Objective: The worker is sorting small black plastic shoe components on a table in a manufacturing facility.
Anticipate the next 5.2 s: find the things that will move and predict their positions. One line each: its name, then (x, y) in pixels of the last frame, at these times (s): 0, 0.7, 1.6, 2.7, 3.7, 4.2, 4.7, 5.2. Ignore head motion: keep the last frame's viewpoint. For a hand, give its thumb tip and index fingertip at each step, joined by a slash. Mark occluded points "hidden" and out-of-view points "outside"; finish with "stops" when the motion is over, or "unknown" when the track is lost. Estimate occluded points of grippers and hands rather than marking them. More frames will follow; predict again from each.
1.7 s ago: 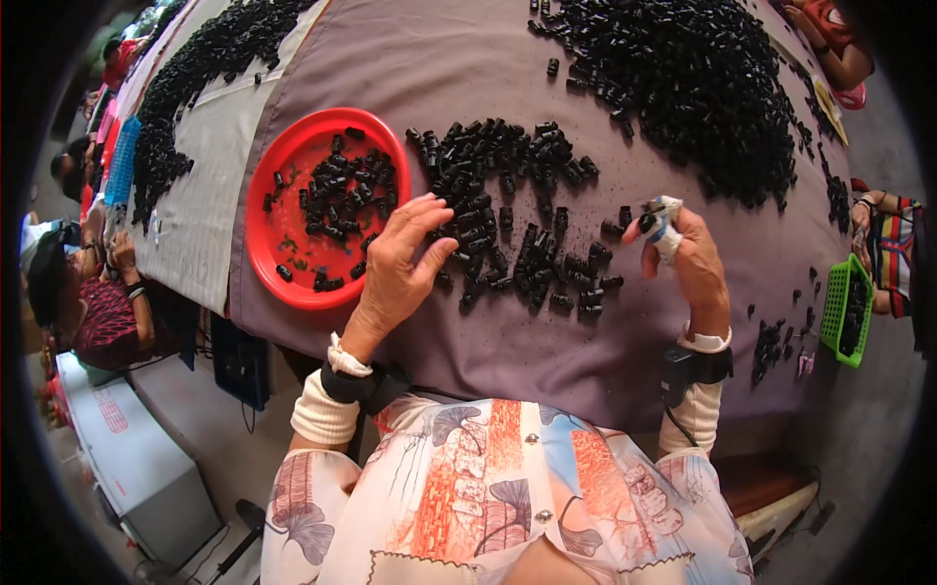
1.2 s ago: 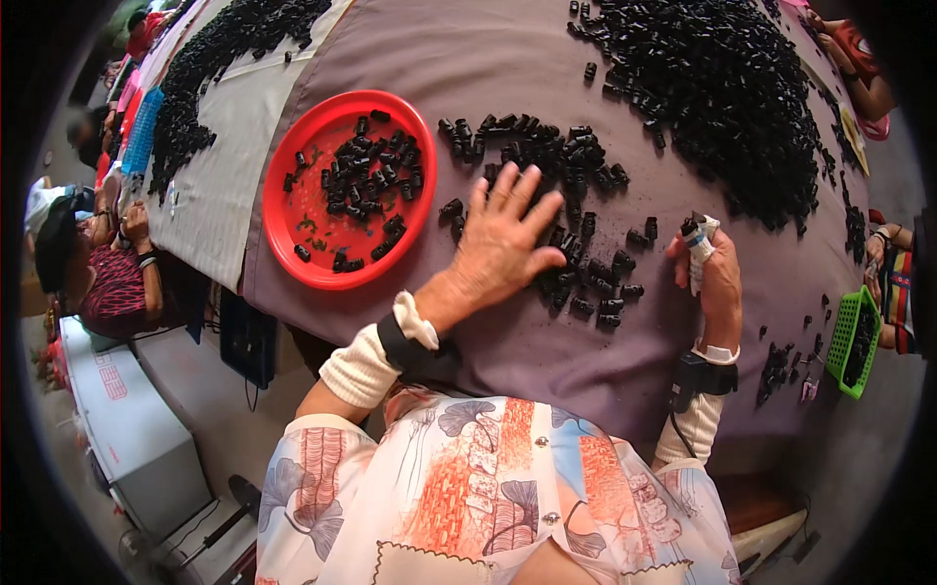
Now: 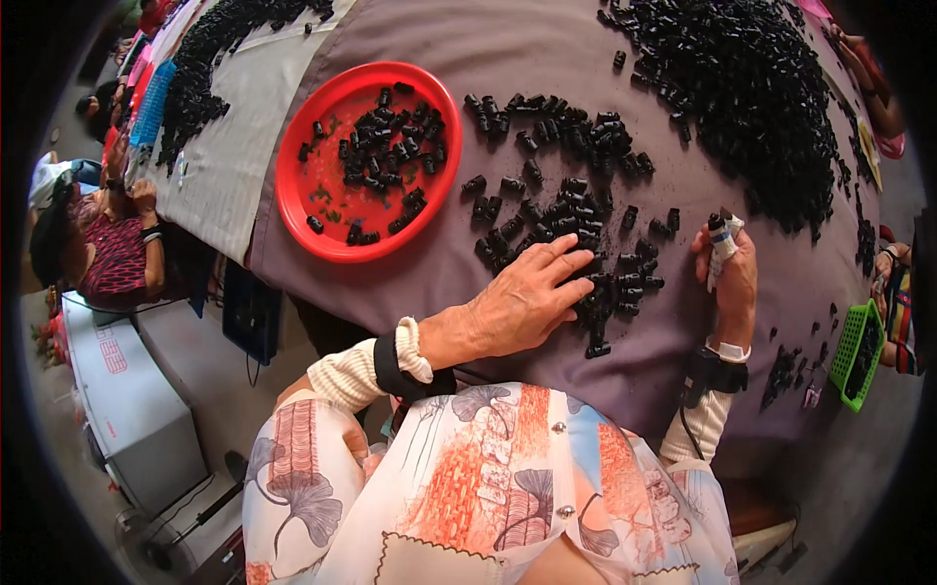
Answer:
small knife with blue-and-white wrapped handle: (717, 256) (718, 256) (717, 255) (718, 256) (732, 277) stops
bunch of small black plastic components: (568, 219) (577, 227) (570, 228) (583, 246) (568, 253) (568, 253) (568, 253) (584, 230)
left hand: (564, 316)/(591, 283) (589, 222)/(588, 161) (546, 145)/(534, 104) (562, 186)/(544, 134) (644, 6)/outside (721, 51)/(693, 33) (685, 95)/(692, 93) (658, 149)/(659, 130)
right hand: (717, 225)/(706, 229) (715, 228)/(704, 230) (713, 225)/(703, 235) (713, 227)/(703, 237) (791, 145)/(799, 142) (775, 114)/(779, 114) (697, 126)/(706, 114) (656, 181)/(671, 147)

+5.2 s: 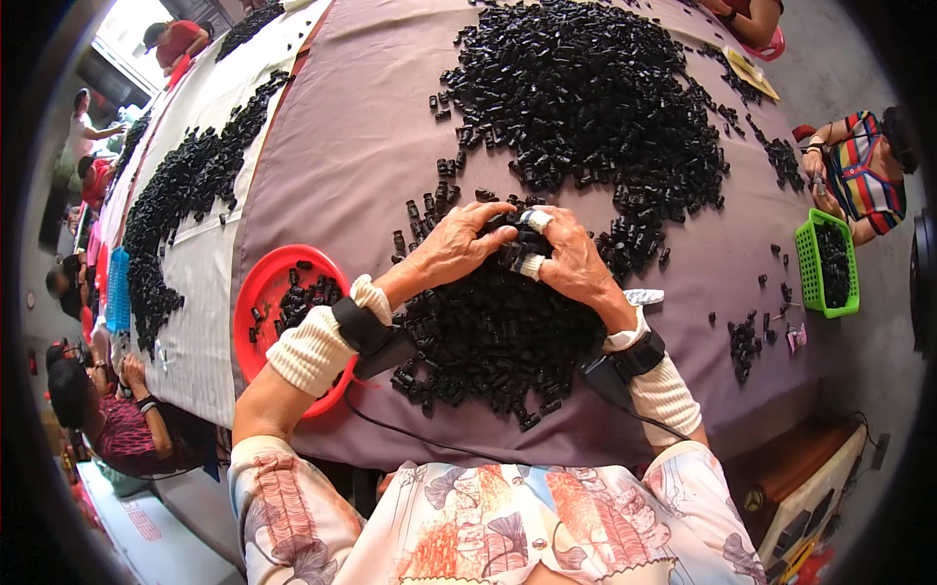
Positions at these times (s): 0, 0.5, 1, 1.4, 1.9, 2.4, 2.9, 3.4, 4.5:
bunch of small black plastic components: (486, 322) (500, 306) (500, 306) (500, 306) (500, 306) (500, 306) (500, 306) (500, 306) (483, 317)
left hand: (508, 230)/(509, 208) (463, 216)/(476, 181) (476, 146)/(468, 132) (512, 183)/(511, 166) (517, 185)/(518, 171) (514, 184)/(516, 175) (482, 144)/(474, 128) (519, 101)/(497, 79) (463, 262)/(460, 242)
right hand: (519, 257)/(523, 218) (576, 227)/(571, 198) (650, 185)/(657, 171) (641, 188)/(653, 169) (638, 188)/(654, 169) (639, 189)/(654, 171) (629, 177)/(646, 157) (586, 123)/(598, 105) (481, 288)/(472, 237)

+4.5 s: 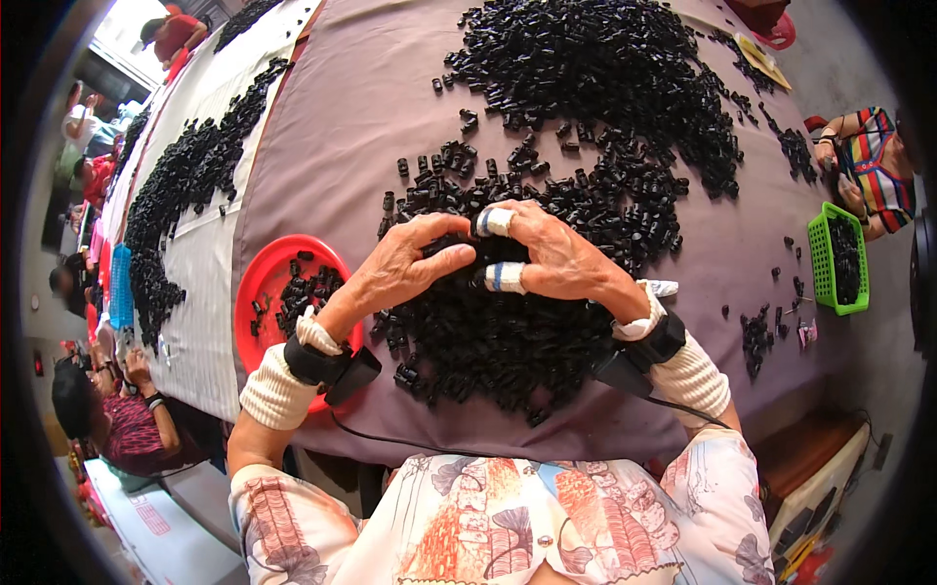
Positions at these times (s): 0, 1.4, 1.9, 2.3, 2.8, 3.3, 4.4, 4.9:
small knife with blue-and-white wrapped handle: (659, 288) (659, 288) (659, 288) (659, 288) (659, 288) (659, 288) hidden (652, 247)
bunch of small black plastic components: (490, 307) (499, 306) (503, 298) (498, 301) (502, 298) (511, 299) (503, 285) (503, 285)
left hand: (470, 252)/(466, 230) (499, 210)/(501, 195) (482, 116)/(461, 99) (538, 132)/(526, 123) (503, 216)/(500, 179) (477, 321)/(478, 276) (367, 340)/(353, 306) (376, 338)/(365, 307)
right hand: (489, 279)/(480, 226) (515, 239)/(512, 193) (639, 141)/(651, 128) (530, 157)/(541, 131) (503, 248)/(504, 202) (520, 324)/(512, 294) (705, 254)/(695, 241) (655, 260)/(661, 257)

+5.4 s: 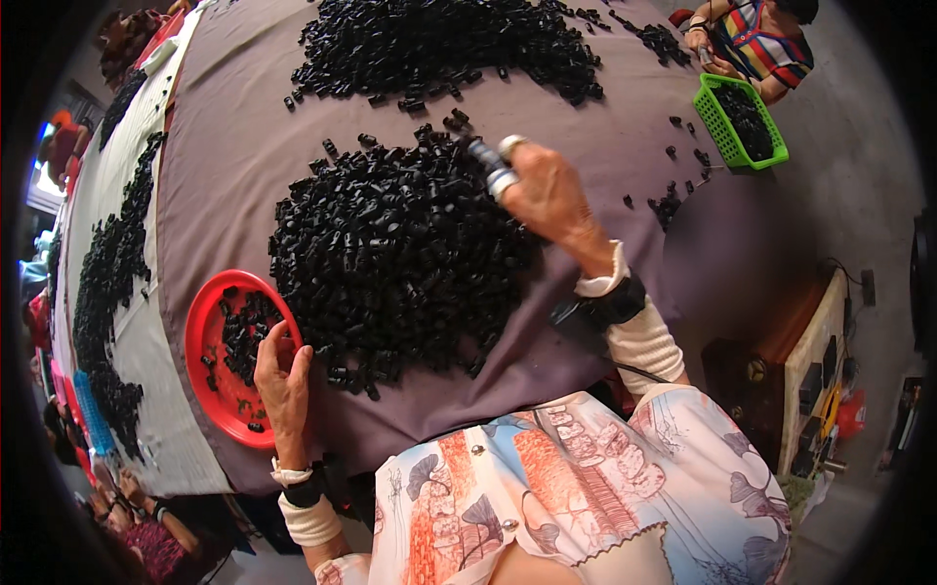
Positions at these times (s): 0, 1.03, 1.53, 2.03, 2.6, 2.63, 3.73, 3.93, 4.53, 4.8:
small knife with blue-and-white wrapped handle: (488, 161) (537, 183) stops
left hand: (303, 349)/(287, 325) (277, 356)/(265, 334) (275, 356)/(266, 337) (278, 364)/(272, 347) (282, 356)/(278, 340) stops
right hand: (508, 171)/(508, 166) (670, 195)/(683, 190) (687, 214)/(694, 207) (690, 186)/(692, 185) (694, 214)/(701, 211) (695, 218)/(702, 216) (725, 209)/(714, 205) (728, 211)/(713, 207) (724, 229)/(722, 219) (728, 236)/(724, 225)

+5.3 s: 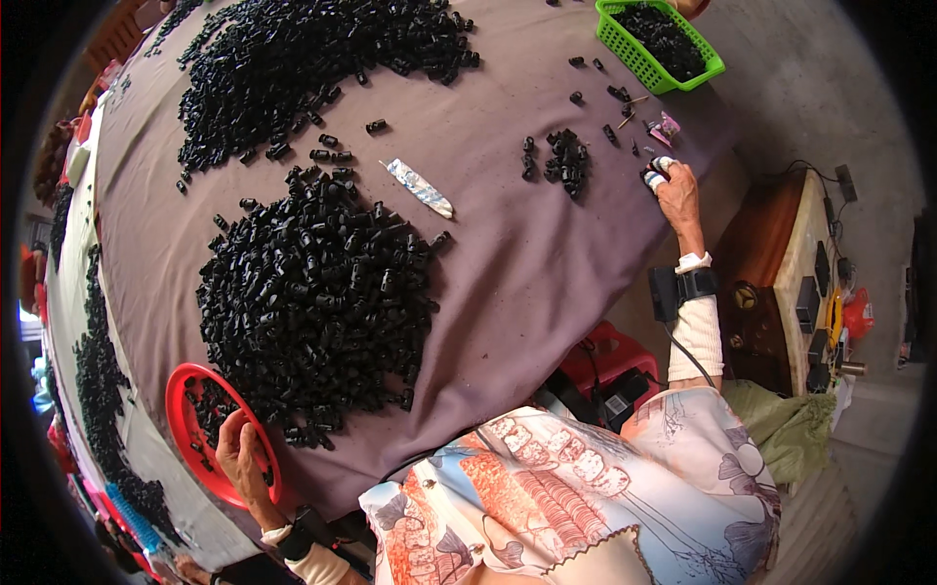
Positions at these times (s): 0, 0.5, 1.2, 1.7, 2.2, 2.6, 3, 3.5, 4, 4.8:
right hand: (646, 174)/(652, 165) (655, 149)/(659, 145) (644, 112)/(647, 105) (642, 107)/(643, 97) (637, 105)/(640, 95) (635, 107)/(639, 99) (616, 111)/(616, 106) (625, 92)/(621, 87) (607, 83)/(601, 81) (610, 84)/(607, 85)

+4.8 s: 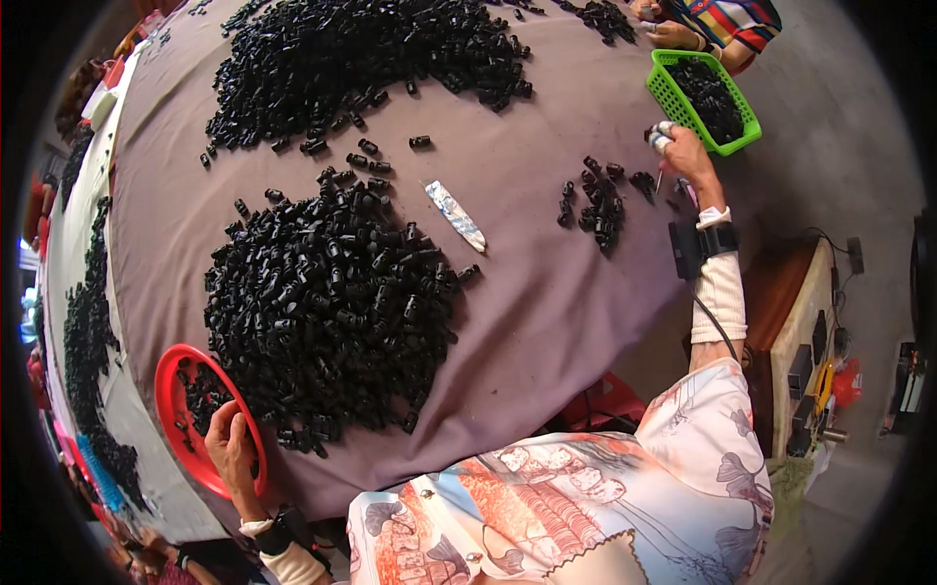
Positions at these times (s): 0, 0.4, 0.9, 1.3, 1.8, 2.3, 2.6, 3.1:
round red plastic tray: (211, 421) (211, 421) (211, 421) (211, 421) (211, 421) (211, 421) (211, 421) (229, 401)
left hand: (238, 412)/(235, 402) (238, 413)/(237, 402) (238, 416)/(236, 404) (234, 425)/(230, 412) (235, 436)/(229, 421) (223, 449)/(217, 433) (199, 471)/(191, 453) (219, 489)/(221, 486)
right hand: (653, 136)/(649, 136) (628, 143)/(624, 140) (632, 169)/(627, 167) (624, 186)/(625, 180) (581, 193)/(576, 175) (561, 157)/(557, 152) (463, 199)/(469, 181) (463, 185)/(463, 182)

